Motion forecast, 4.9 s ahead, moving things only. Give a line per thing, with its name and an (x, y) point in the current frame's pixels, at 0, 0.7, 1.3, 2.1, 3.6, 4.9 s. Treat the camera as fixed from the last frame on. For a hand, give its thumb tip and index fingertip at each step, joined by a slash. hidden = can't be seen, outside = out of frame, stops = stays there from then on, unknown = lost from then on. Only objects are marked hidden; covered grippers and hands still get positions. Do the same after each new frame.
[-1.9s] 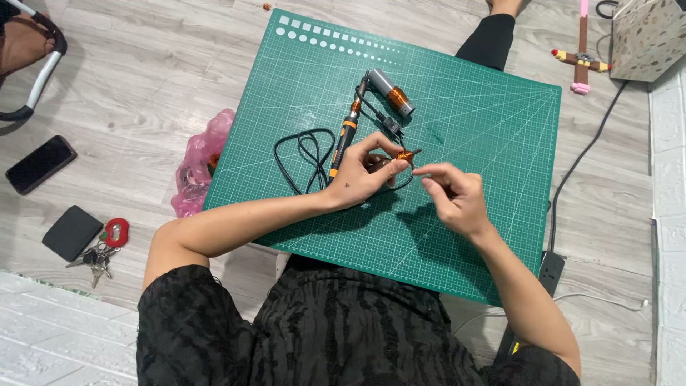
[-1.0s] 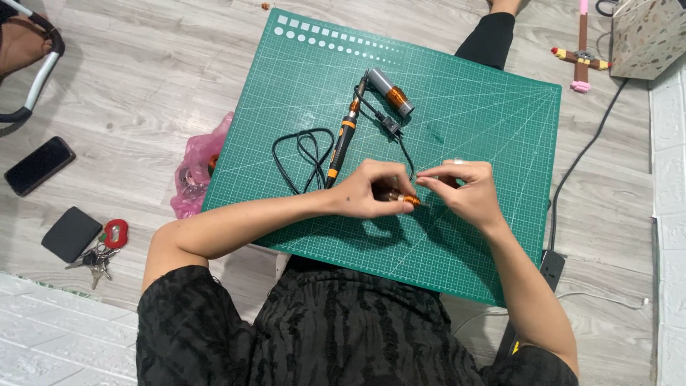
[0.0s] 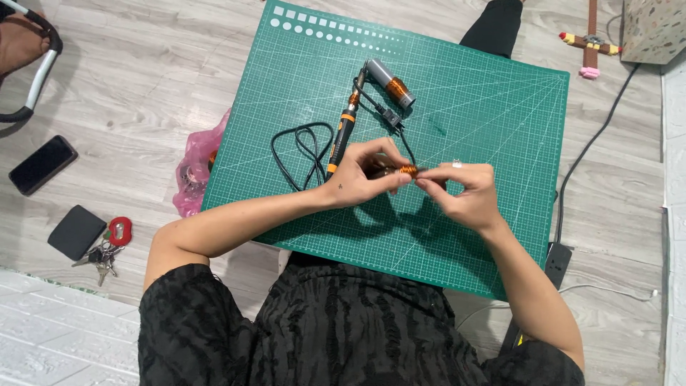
brown cylindrical rotor with copper wire coil: (390, 169) (390, 197) (389, 177) (387, 176) (385, 168) (389, 203)
left hand: (408, 176)/(408, 164) (407, 207)/(406, 191) (408, 184)/(407, 172) (410, 183)/(408, 174) (404, 180)/(406, 166) (403, 215)/(412, 176)
right hand: (421, 179)/(416, 179) (415, 181)/(424, 186) (414, 190)/(412, 193) (419, 182)/(424, 185) (426, 178)/(407, 176) (423, 175)/(419, 178)

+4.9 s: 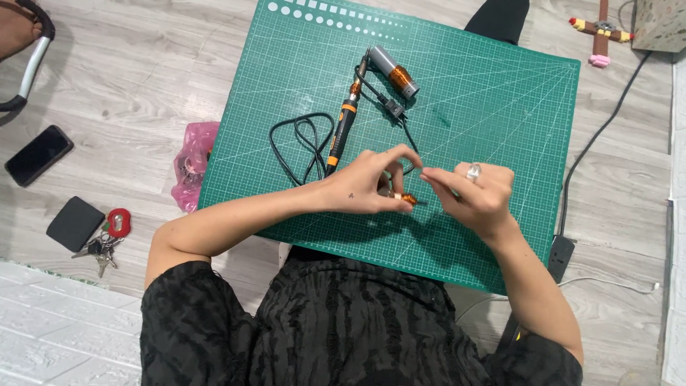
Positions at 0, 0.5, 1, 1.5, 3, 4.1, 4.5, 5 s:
brown cylindrical rotor with copper wire coil: (394, 195) (391, 159) (395, 195) (394, 159) (390, 188) (390, 196) (391, 197) (390, 183)
left hand: (408, 208)/(418, 167) (405, 173)/(406, 156) (405, 207)/(417, 174) (410, 171)/(409, 154) (406, 206)/(407, 191) (404, 210)/(404, 188) (405, 210)/(404, 188) (401, 191)/(405, 180)
right hand: (431, 166)/(425, 169) (430, 171)/(413, 172) (425, 170)/(423, 173) (429, 169)/(416, 173) (419, 179)/(418, 184) (425, 178)/(411, 180) (428, 182)/(409, 179) (415, 176)/(425, 185)

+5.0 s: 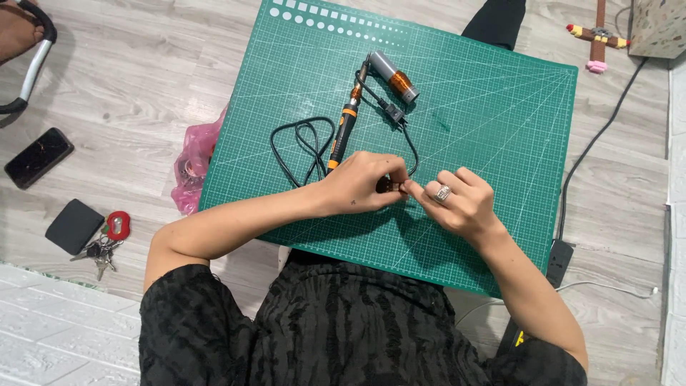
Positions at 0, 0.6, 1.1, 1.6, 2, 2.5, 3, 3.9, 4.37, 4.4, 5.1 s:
brown cylindrical rotor with copper wire coil: (388, 186) (387, 159) (387, 161) (388, 164) (387, 160) (384, 163) (380, 160) (384, 183) (386, 166) (386, 166) (383, 172)
left hand: (399, 193)/(403, 183) (403, 172)/(398, 154) (410, 170)/(412, 152) (411, 177)/(414, 150) (408, 163)/(411, 149) (409, 168)/(407, 154) (406, 162)/(404, 150) (405, 190)/(405, 183) (401, 168)/(404, 164) (401, 167)/(404, 163) (403, 175)/(407, 173)
right hand: (413, 178)/(422, 187) (422, 173)/(411, 174) (424, 171)/(412, 170) (423, 164)/(420, 153) (420, 166)/(416, 163) (423, 163)/(420, 165) (422, 167)/(417, 170) (424, 163)/(422, 164) (417, 166)/(418, 170) (418, 166)/(418, 171) (419, 169)/(412, 173)

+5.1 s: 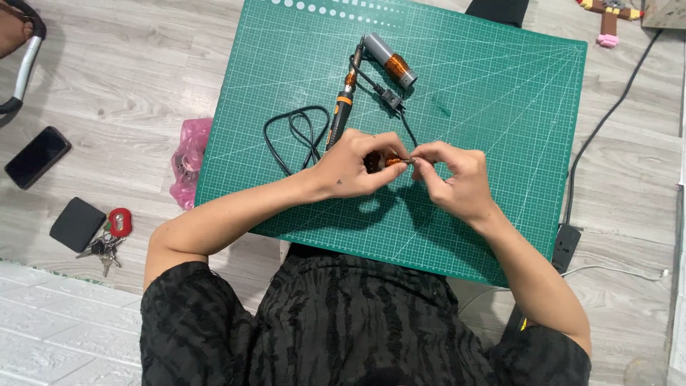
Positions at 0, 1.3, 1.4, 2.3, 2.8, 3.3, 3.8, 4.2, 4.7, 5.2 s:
brown cylindrical rotor with copper wire coil: (379, 161) (378, 159) (377, 159) (384, 182) (386, 168) (379, 169) (379, 174) (369, 183) stops
left hand: (400, 164)/(404, 161) (400, 161)/(404, 159) (401, 160)/(404, 159) (401, 176)/(394, 172) (397, 165)/(396, 161) (398, 169)/(399, 169) (395, 189)/(394, 168) (399, 184)/(394, 175) (397, 168)/(397, 177) (400, 165)/(402, 168)
right hand: (417, 157)/(410, 161) (414, 156)/(415, 160) (413, 158)/(415, 159) (411, 173)/(410, 172) (409, 162)/(408, 163) (411, 166)/(410, 167) (415, 164)/(410, 170) stops

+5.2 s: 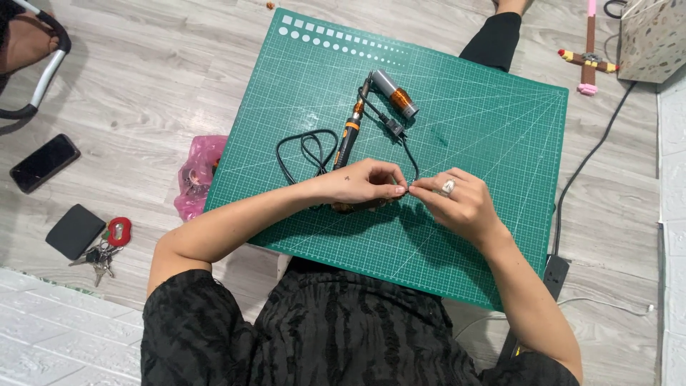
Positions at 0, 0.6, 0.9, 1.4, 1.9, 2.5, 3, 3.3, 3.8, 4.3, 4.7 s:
brown cylindrical rotor with copper wire coil: (372, 203) (374, 201) (380, 195) (380, 192) (381, 189) (390, 180) (395, 149) (397, 141) (397, 142) (403, 155) (402, 159)
left hand: (400, 190)/(402, 193) (401, 187)/(401, 192) (400, 196)/(400, 192) (395, 209)/(400, 195) (386, 208)/(400, 179) (383, 190)/(391, 169) (395, 163)/(384, 126) (396, 148)/(392, 123) (396, 150)/(392, 125) (401, 164)/(396, 140) (399, 170)/(396, 146)
right hand: (418, 186)/(416, 191) (413, 189)/(412, 189) (413, 191)/(412, 191) (414, 187)/(414, 197) (423, 180)/(419, 192) (437, 165)/(434, 170) (444, 161)/(454, 153) (437, 168)/(448, 157) (427, 178)/(446, 141) (418, 177)/(429, 152) (422, 178)/(430, 158)

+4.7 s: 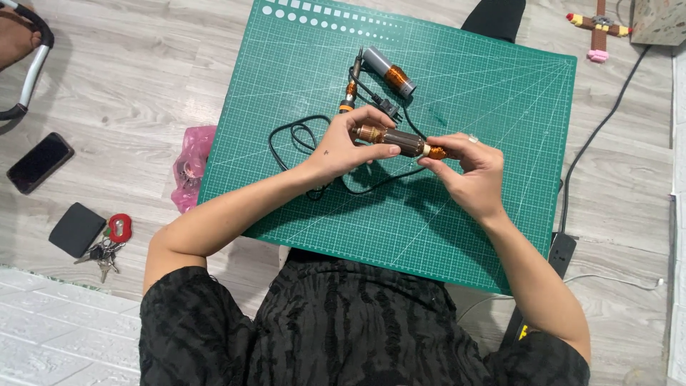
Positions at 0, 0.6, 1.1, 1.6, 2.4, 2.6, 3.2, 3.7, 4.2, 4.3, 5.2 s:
brown cylindrical rotor with copper wire coil: (400, 140) (385, 175) (384, 164) (382, 171) (386, 174) (389, 179) (391, 173) (393, 161) (392, 163) (391, 158) (376, 151)
left hand: (396, 152)/(393, 126) (403, 186)/(415, 162) (400, 167)/(422, 153) (404, 176)/(410, 166) (400, 179)/(403, 169) (401, 182)/(401, 171) (402, 171)/(403, 164) (400, 161)/(398, 155) (398, 161)/(401, 153) (398, 158)/(401, 149) (396, 154)/(398, 136)
right hand: (421, 159)/(429, 138) (409, 184)/(409, 151) (427, 164)/(425, 154) (418, 166)/(416, 169) (416, 173)/(418, 172) (419, 177)/(418, 178) (422, 166)/(417, 174) (429, 143)/(429, 148) (440, 140)/(442, 144) (431, 143)/(436, 144) (416, 179)/(413, 181)

